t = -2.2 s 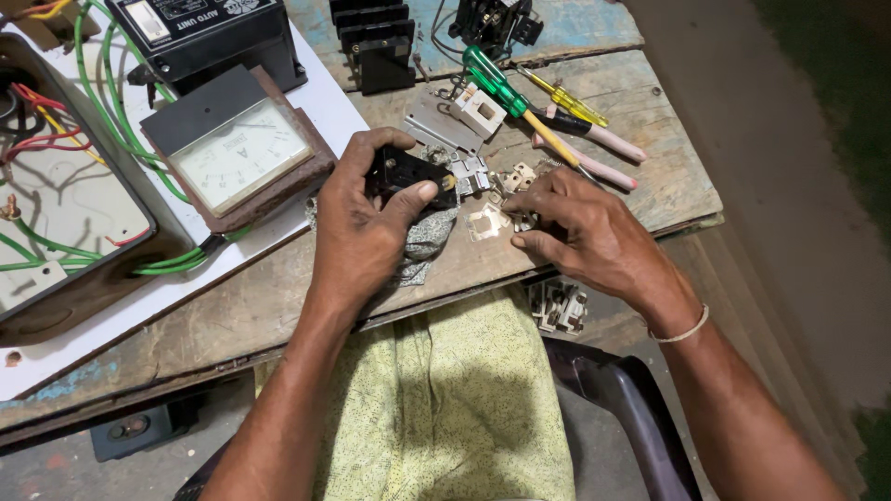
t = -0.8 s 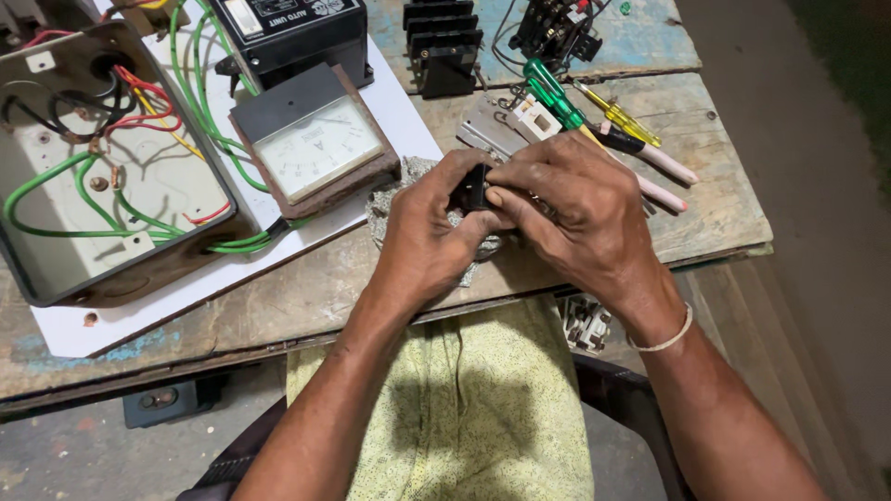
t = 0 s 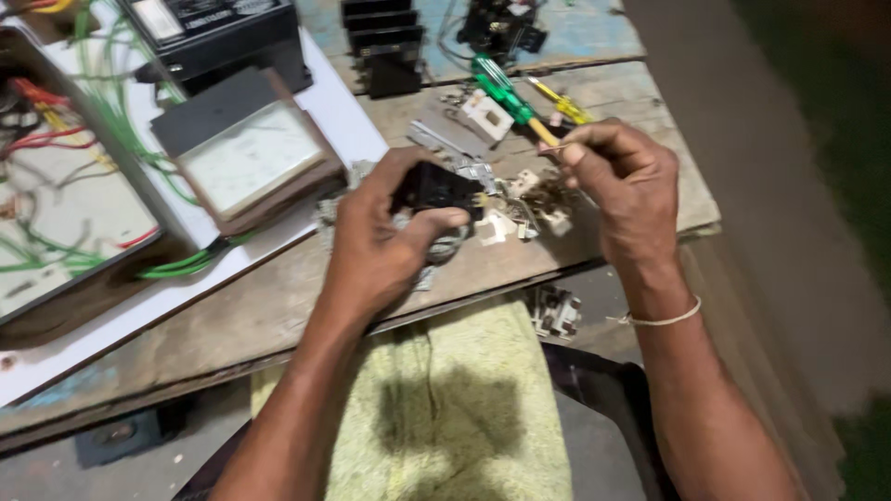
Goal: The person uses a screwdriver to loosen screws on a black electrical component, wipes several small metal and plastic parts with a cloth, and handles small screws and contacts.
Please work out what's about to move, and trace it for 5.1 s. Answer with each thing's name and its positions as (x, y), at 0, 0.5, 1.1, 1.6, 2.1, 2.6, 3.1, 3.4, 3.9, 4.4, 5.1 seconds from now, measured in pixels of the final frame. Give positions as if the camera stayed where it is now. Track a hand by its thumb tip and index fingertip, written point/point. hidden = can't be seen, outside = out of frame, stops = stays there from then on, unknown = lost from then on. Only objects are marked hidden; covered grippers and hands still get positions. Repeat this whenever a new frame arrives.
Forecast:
black plastic electrical component: (443, 191) (516, 196) (487, 178) (361, 175) (271, 279) (270, 292) (269, 301) (242, 299) (246, 338) (235, 316) (199, 326)
grey patterned cloth: (397, 223) (397, 223) (397, 223) (407, 242) (351, 195) (179, 339) (162, 370) (181, 396) (248, 371) (179, 427) outside
left hand: (459, 215)/(442, 169) (520, 216)/(516, 154) (497, 205)/(488, 147) (386, 200)/(335, 132) (192, 279)/(247, 202) (173, 301)/(202, 218) (175, 261)/(250, 205) (164, 273)/(217, 236) (154, 288)/(222, 267) (153, 282)/(212, 263) (108, 310)/(191, 291)
right hand: (569, 154)/(568, 144) (627, 163)/(632, 160) (642, 147)/(639, 150) (425, 262)/(439, 214) (450, 159)/(460, 128) (310, 298)/(265, 256) (314, 313)/(239, 301) (334, 321)/(261, 296) (274, 282)/(260, 262) (252, 303)/(231, 296) (270, 363)/(247, 354)

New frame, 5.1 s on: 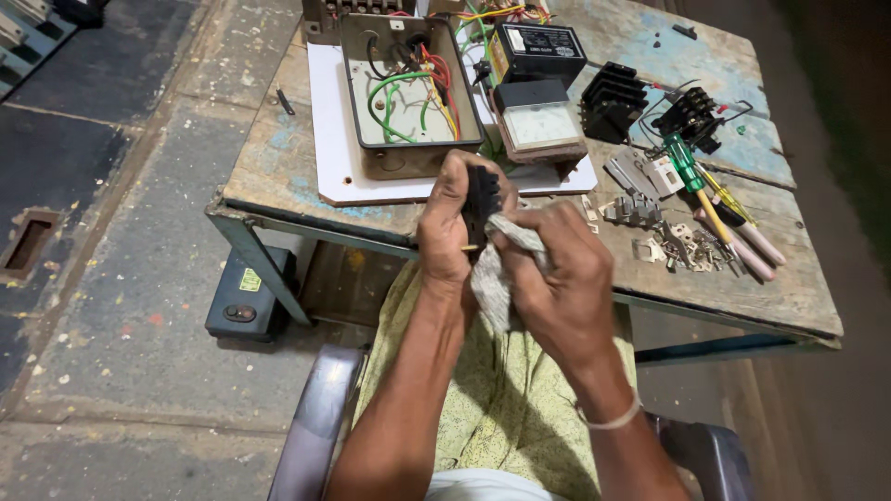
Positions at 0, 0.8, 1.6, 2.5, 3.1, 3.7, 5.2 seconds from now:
black plastic electrical component: (479, 202) (473, 205) (479, 204) (467, 214) (466, 216) hidden (501, 228)
grey patterned cloth: (500, 264) (495, 244) (497, 246) (486, 227) (476, 273) (491, 224) (529, 258)
left hand: (449, 165)/(484, 180) (446, 163)/(481, 178) (447, 168)/(482, 180) (444, 172)/(480, 189) (440, 168)/(474, 185) (463, 182)/(485, 197) (487, 187)/(491, 182)
right hand: (518, 239)/(508, 227) (505, 242)/(501, 225) (517, 234)/(508, 223) (495, 204)/(500, 192) (495, 247)/(497, 243) (501, 192)/(510, 188) (530, 230)/(539, 227)

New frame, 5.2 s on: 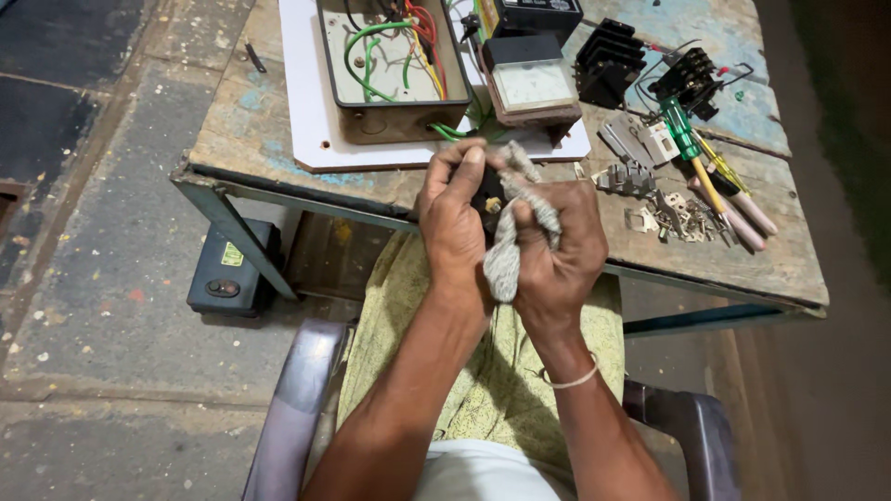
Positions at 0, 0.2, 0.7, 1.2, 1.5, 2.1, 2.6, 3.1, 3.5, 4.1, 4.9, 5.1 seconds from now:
black plastic electrical component: (489, 195) (504, 199) (503, 184) (501, 183) (509, 175) (492, 163) (523, 179) (510, 165) (489, 168) (483, 174) (484, 177) (471, 162)
grey patterned cloth: (517, 225) (550, 220) (555, 199) (552, 200) (571, 197) (548, 199) (567, 187) (532, 201) (559, 199) (518, 196) (520, 192) (502, 212)
left hand: (473, 151)/(478, 146) (475, 157)/(481, 154) (488, 159)/(481, 151) (490, 156)/(476, 148) (518, 177)/(483, 141) (522, 168)/(465, 140) (515, 171)/(522, 143) (477, 149)/(515, 126) (426, 142)/(501, 135) (462, 153)/(499, 138) (466, 148)/(495, 136) (432, 137)/(474, 122)
right hand: (518, 196)/(528, 193) (573, 182)/(557, 185) (579, 166)/(567, 165) (557, 170)/(566, 171) (591, 154)/(580, 140) (559, 175)/(566, 168) (579, 159)/(580, 158) (547, 184)/(553, 185) (570, 176)/(579, 164) (535, 178)/(531, 156) (535, 173)/(527, 151) (523, 199)/(518, 184)

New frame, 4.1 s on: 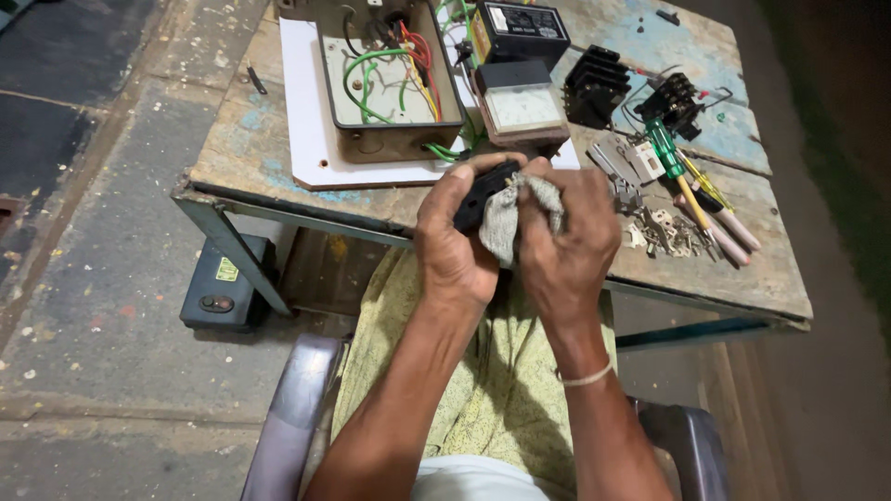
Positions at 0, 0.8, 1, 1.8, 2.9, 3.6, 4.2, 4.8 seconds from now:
black plastic electrical component: (482, 195) (482, 197) (470, 183) (497, 174) (490, 184) (487, 176) (481, 186) (490, 188)
grey patterned cloth: (515, 216) (516, 212) (499, 231) (503, 213) (499, 221) (485, 227) (534, 230) (508, 217)
left hand: (461, 174)/(497, 161) (465, 170)/(493, 159) (433, 160)/(473, 145) (472, 169)/(502, 152) (456, 172)/(499, 149) (457, 188)/(500, 148) (418, 159)/(495, 139) (422, 166)/(505, 142)
right hand: (531, 198)/(527, 178) (531, 194)/(523, 173) (519, 219)/(514, 204) (508, 192)/(524, 191) (496, 217)/(496, 187) (494, 228)/(482, 192) (545, 219)/(538, 196) (516, 228)/(505, 201)

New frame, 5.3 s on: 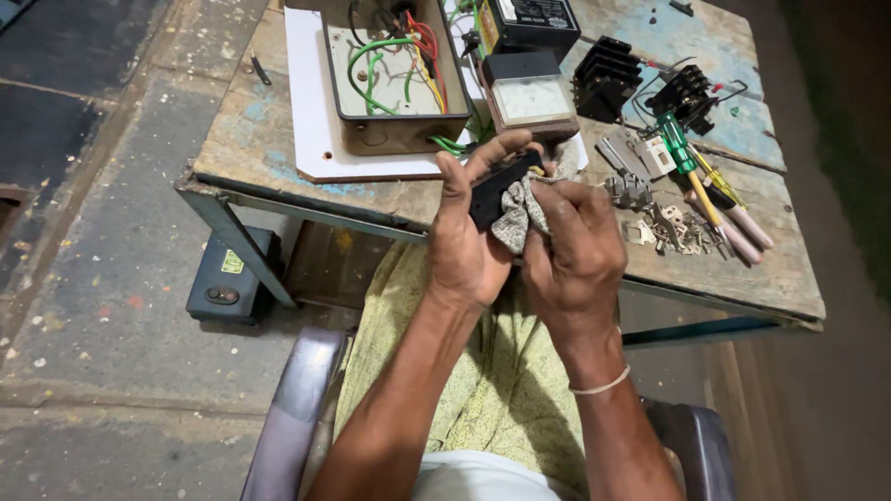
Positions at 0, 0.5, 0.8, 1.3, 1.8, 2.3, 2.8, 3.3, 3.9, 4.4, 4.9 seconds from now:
black plastic electrical component: (500, 189) (506, 178) (508, 174) (511, 167) (490, 172) (491, 167) (483, 191) (486, 206) (494, 223) (494, 225) (482, 201)
grey patterned cloth: (522, 209) (504, 219) (494, 196) (496, 212) (486, 218) (488, 217) (519, 226) (527, 189) (533, 217) (535, 225) (590, 226)
left hand: (433, 160)/(518, 141) (445, 151)/(529, 147) (460, 157)/(533, 151) (453, 156)/(522, 139) (457, 166)/(497, 123) (469, 182)/(497, 125) (464, 178)/(498, 131) (476, 180)/(501, 156) (502, 192)/(516, 156) (491, 197)/(523, 162) (460, 177)/(492, 144)
right hand: (533, 221)/(525, 187) (506, 233)/(494, 203) (518, 200)/(509, 167) (508, 218)/(504, 186) (501, 215)/(505, 203) (503, 207)/(504, 191) (532, 213)/(529, 199) (531, 165)/(523, 145) (532, 190)/(520, 171) (527, 209)/(520, 188) (612, 192)/(621, 193)

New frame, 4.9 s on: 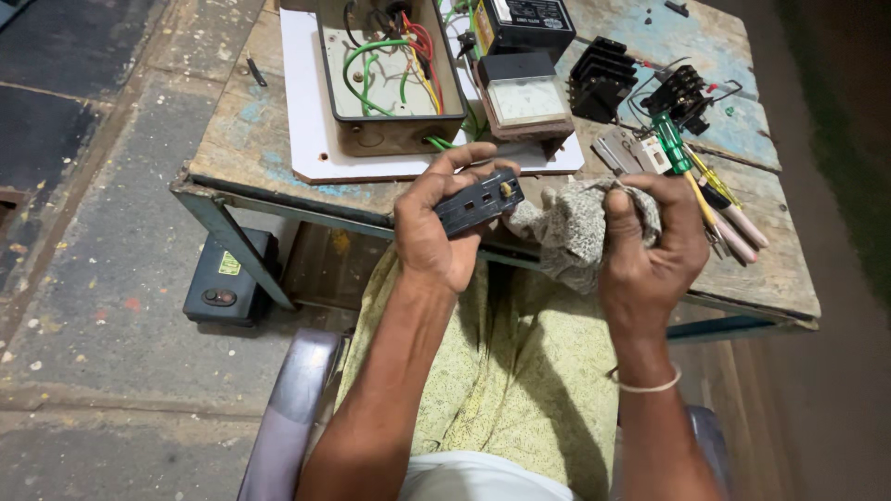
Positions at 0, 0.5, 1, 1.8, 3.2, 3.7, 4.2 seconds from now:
black plastic electrical component: (477, 202) (494, 184) (491, 190) (499, 186) (480, 212) (481, 209) (498, 183)
grey patterned cloth: (585, 227) (492, 231) (518, 215) (487, 238) (526, 190) (527, 186) (507, 214)
left hand: (456, 178)/(488, 145) (474, 181)/(480, 140) stops
right hand: (607, 192)/(616, 193) (501, 210)/(512, 202) (519, 200)/(529, 197) (495, 221)/(501, 222) (539, 167)/(549, 176) (540, 164)/(551, 173) (518, 202)/(527, 198)

